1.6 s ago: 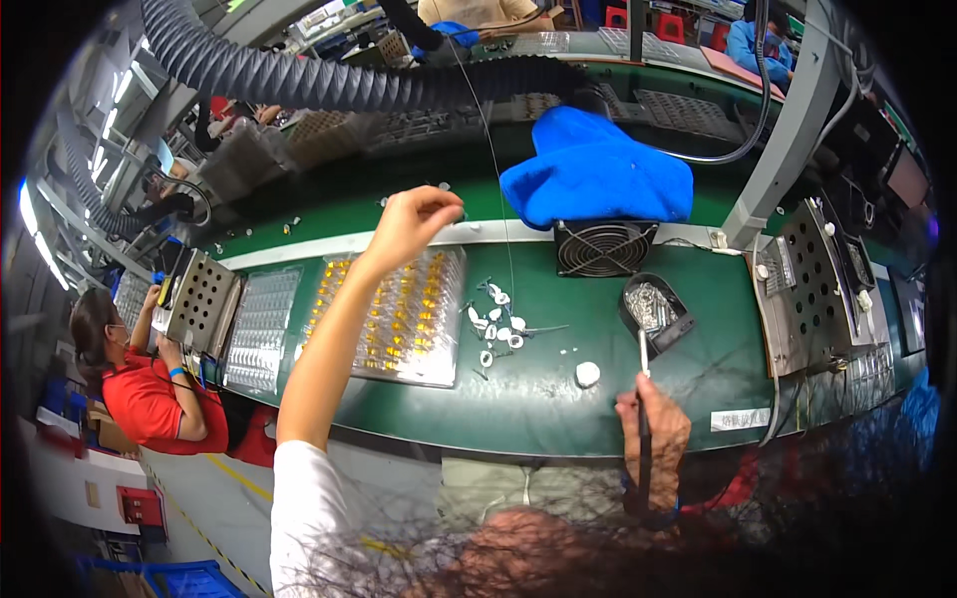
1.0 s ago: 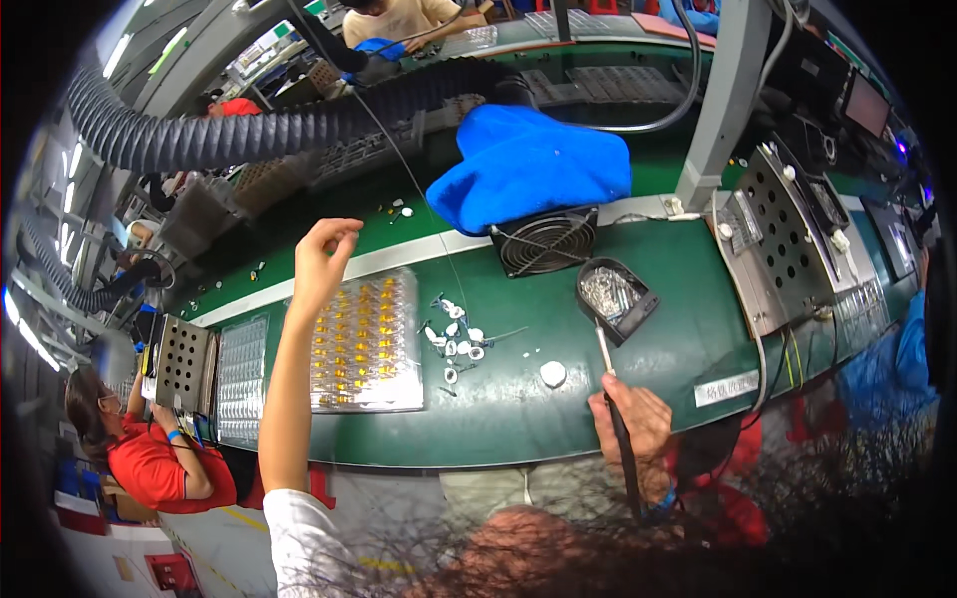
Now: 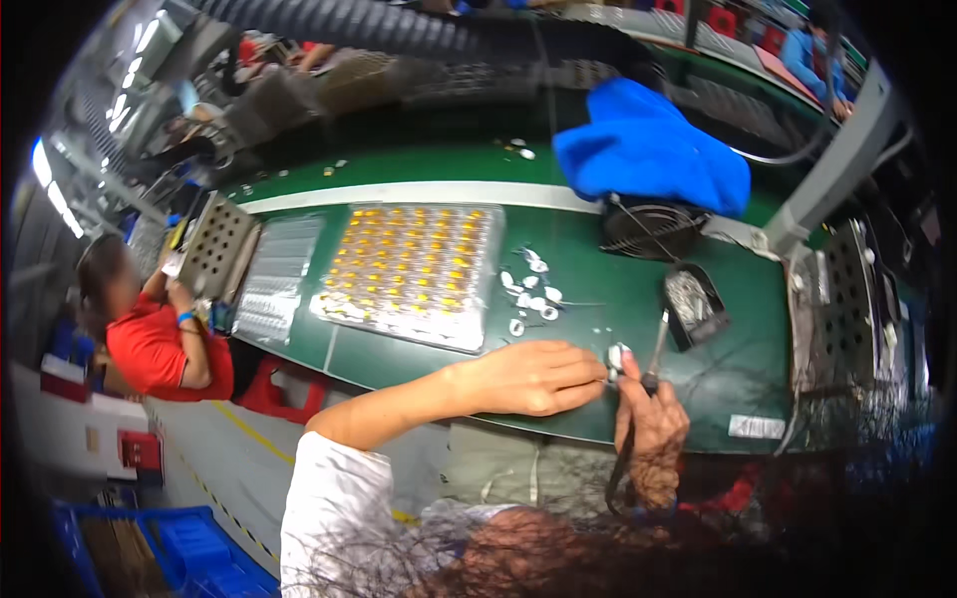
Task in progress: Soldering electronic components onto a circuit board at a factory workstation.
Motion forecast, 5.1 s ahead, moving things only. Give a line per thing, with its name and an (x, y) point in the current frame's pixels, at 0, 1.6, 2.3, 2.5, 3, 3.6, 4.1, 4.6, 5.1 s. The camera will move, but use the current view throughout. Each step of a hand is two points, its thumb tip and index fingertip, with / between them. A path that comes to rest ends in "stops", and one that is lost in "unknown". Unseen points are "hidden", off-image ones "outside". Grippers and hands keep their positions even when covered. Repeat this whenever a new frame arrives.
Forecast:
soldering iron: (646, 392) (650, 437) (640, 437) stops
left hand: (561, 387)/(587, 376) (596, 350)/(607, 342) (598, 354)/(608, 347) stops
right hand: (624, 401)/(624, 379) (626, 433)/(657, 412) (617, 435)/(645, 415) stops

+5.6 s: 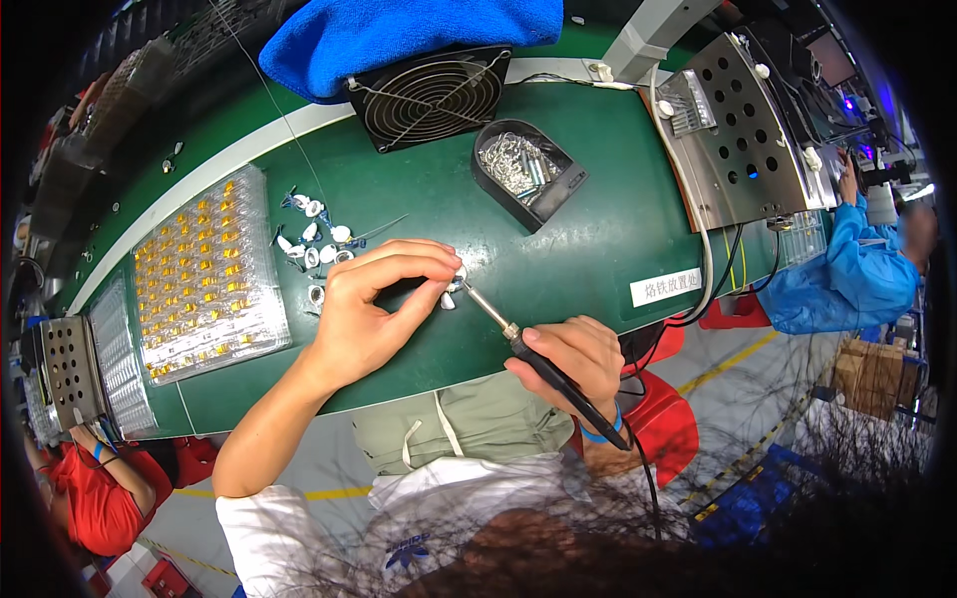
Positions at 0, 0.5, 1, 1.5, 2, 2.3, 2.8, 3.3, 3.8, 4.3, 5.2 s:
soldering iron: (531, 356) (535, 357) (578, 275) (544, 279) (545, 292) (544, 292) (545, 281) (556, 296) (486, 303) (510, 288) (523, 303)
white earbud shell with wire: (453, 286) (448, 288) (442, 291) (260, 89) (260, 89) (260, 89) (260, 89) hidden hidden hidden hidden
white earbud shell with wire: hidden hidden hidden hidden hidden (225, 150) (238, 134) (391, 235) (435, 270) (450, 275) (446, 277)
right hand: (504, 363)/(527, 331) (505, 365)/(530, 333) (552, 280)/(566, 235) (509, 296)/(523, 255) (515, 302)/(534, 260) (515, 304)/(534, 264) (505, 292)/(512, 261) (515, 292)/(514, 277) (460, 312)/(457, 298) (476, 305)/(468, 287) (483, 308)/(481, 285)

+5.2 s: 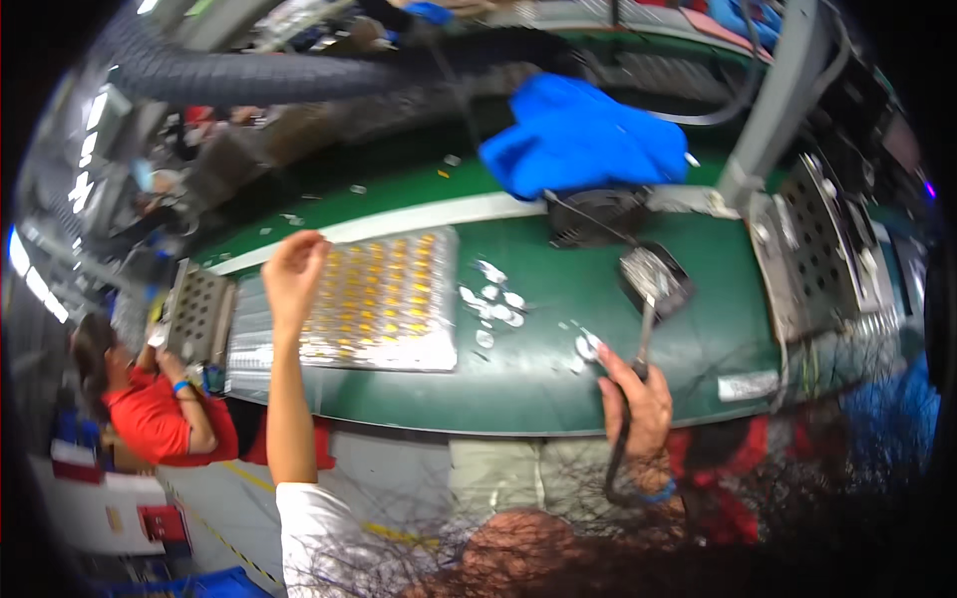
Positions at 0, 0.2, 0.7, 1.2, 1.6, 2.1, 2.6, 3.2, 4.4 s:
soldering iron: (637, 380) (646, 385) (639, 428) (625, 423) (624, 422) (644, 426) (638, 425) (627, 423) (663, 360)
small yellow component: (325, 242) (458, 273) (588, 338) (587, 337) (587, 338) (588, 342) (588, 343) (584, 342) hidden
left hand: (322, 246)/(320, 233) (448, 278)/(446, 247) (578, 341)/(588, 330) (575, 340)/(586, 327) (574, 340)/(586, 330) (575, 343)/(587, 335) (575, 351)/(587, 339) (578, 352)/(588, 330) (564, 355)/(575, 344)
right hand: (606, 380)/(611, 358) (612, 386)/(622, 365) (618, 424)/(645, 402) (602, 424)/(627, 398) (602, 425)/(625, 398) (616, 430)/(646, 404) (610, 429)/(639, 403) (602, 430)/(628, 401) (648, 364)/(659, 323)

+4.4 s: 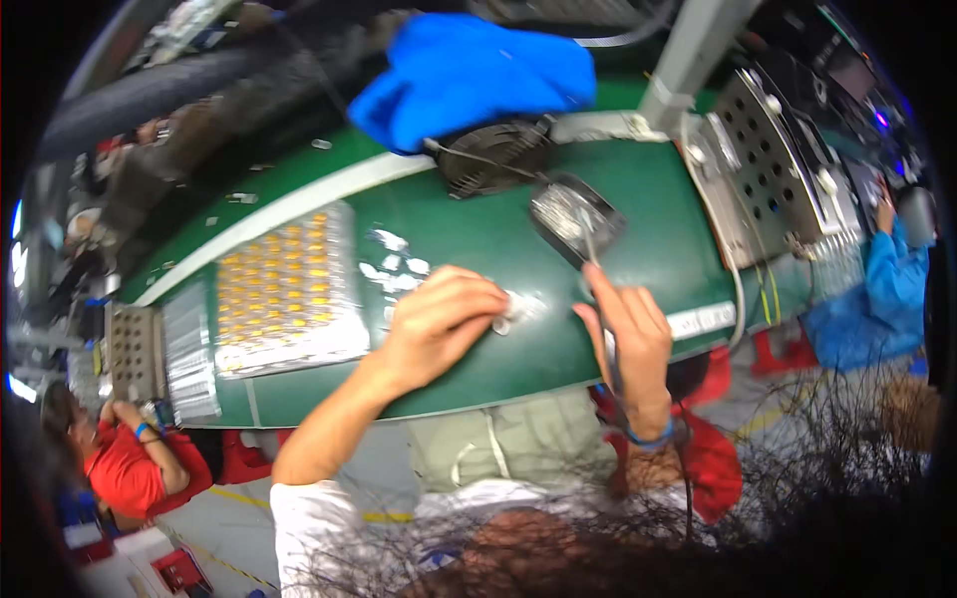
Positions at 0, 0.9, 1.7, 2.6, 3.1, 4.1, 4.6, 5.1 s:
soldering iron: (603, 306) (600, 327) (543, 328) (571, 315) (570, 326) (574, 382) stops
white earbud shell with wire: hidden (353, 141) (499, 308) (511, 306) (511, 308) stops
small yellow component: hidden hidden hidden hidden (242, 238) (508, 300) stops
left hand: (489, 316)/(497, 304) (343, 138)/(348, 124) (486, 327)/(497, 310) (237, 306)/(234, 286) (241, 246)/(238, 237) (498, 305)/(504, 294) stops
right hand: (588, 312)/(592, 268) (572, 332)/(580, 302) (525, 347)/(519, 333) (535, 338)/(539, 324) (533, 339)/(539, 321) (551, 384)/(574, 358) stops

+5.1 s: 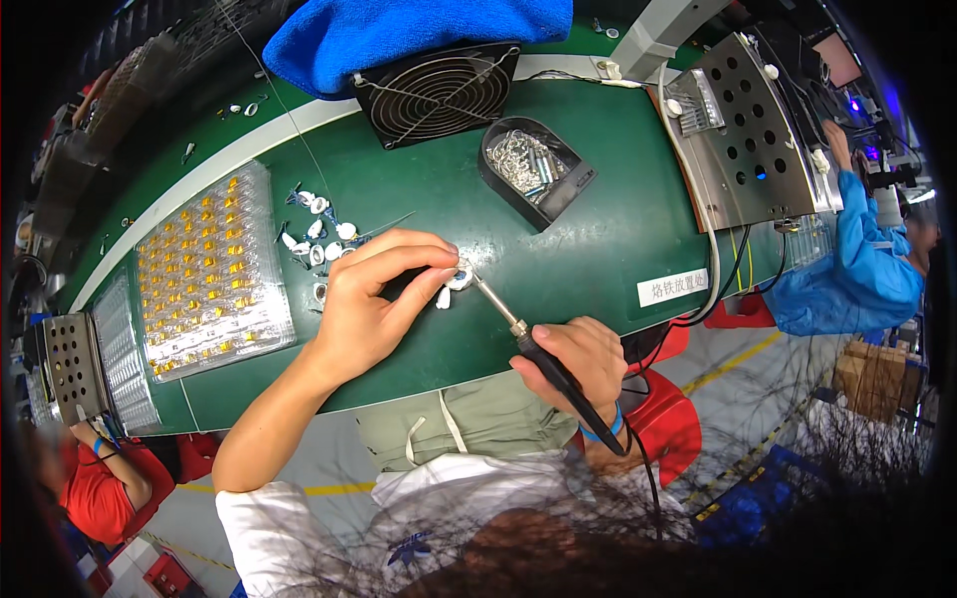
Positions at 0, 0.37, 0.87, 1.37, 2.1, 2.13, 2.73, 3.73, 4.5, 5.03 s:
soldering iron: (538, 354) (545, 354) (534, 355) (533, 355) (540, 355) (540, 354) (585, 280) (583, 281) (528, 295) (518, 290)
white earbud shell with wire: (455, 281) (455, 279) (456, 280) (456, 279) (458, 278) (458, 277) (251, 198) hidden hidden hidden
white earbud shell with wire: hidden hidden hidden hidden hidden hidden hidden (262, 104) (459, 274) (452, 283)
left hand: (440, 276)/(449, 261) (446, 278)/(450, 257) (444, 284)/(449, 239) (441, 280)/(450, 241) (444, 278)/(455, 245) (443, 277)/(454, 245) (282, 185)/(286, 167) (260, 103)/(267, 86) (434, 279)/(438, 266) (355, 325)/(368, 304)
right hand: (507, 358)/(536, 329) (516, 358)/(546, 330) (508, 359)/(533, 329) (506, 361)/(528, 329) (511, 364)/(539, 331) (510, 364)/(539, 330) (553, 284)/(577, 241) (554, 290)/(582, 253) (492, 304)/(495, 292) (487, 301)/(480, 291)

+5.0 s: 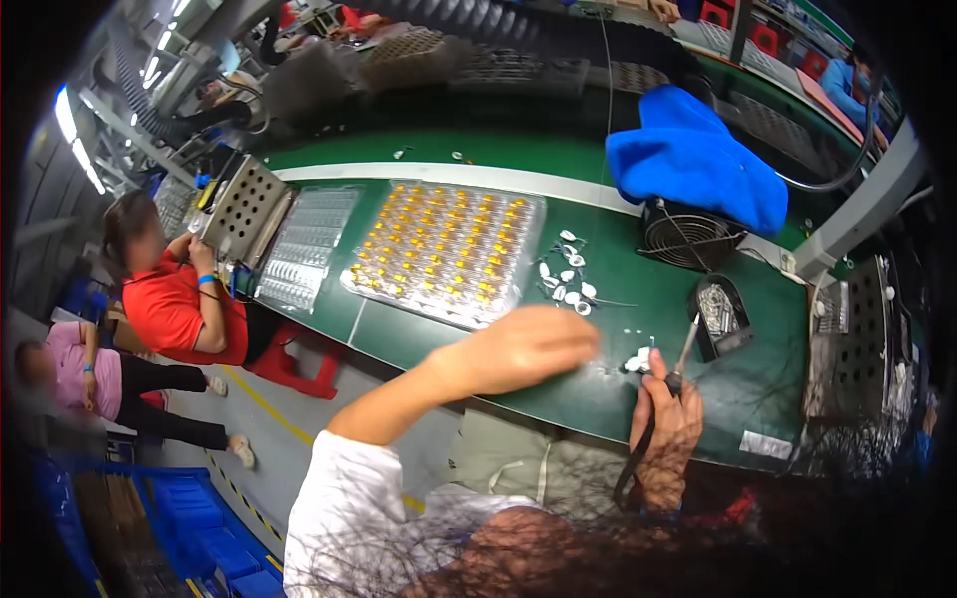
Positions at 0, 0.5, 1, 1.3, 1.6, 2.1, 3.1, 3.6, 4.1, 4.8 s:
soldering iron: (670, 392) (678, 387) (682, 428) (674, 445) (658, 440) stops
small yellow component: hidden (367, 284) (608, 324) (649, 342) (644, 345) stops
left hand: (557, 353)/(581, 342) (359, 291)/(363, 276) (584, 327)/(600, 319) (638, 345)/(651, 336) (636, 346)/(653, 337) (636, 345)/(654, 337) (631, 355)/(656, 332) stops
right hand: (644, 391)/(647, 379) (644, 394)/(654, 376) (642, 429)/(683, 400) (647, 438)/(682, 418) (637, 430)/(670, 419) (632, 431)/(665, 416) stops

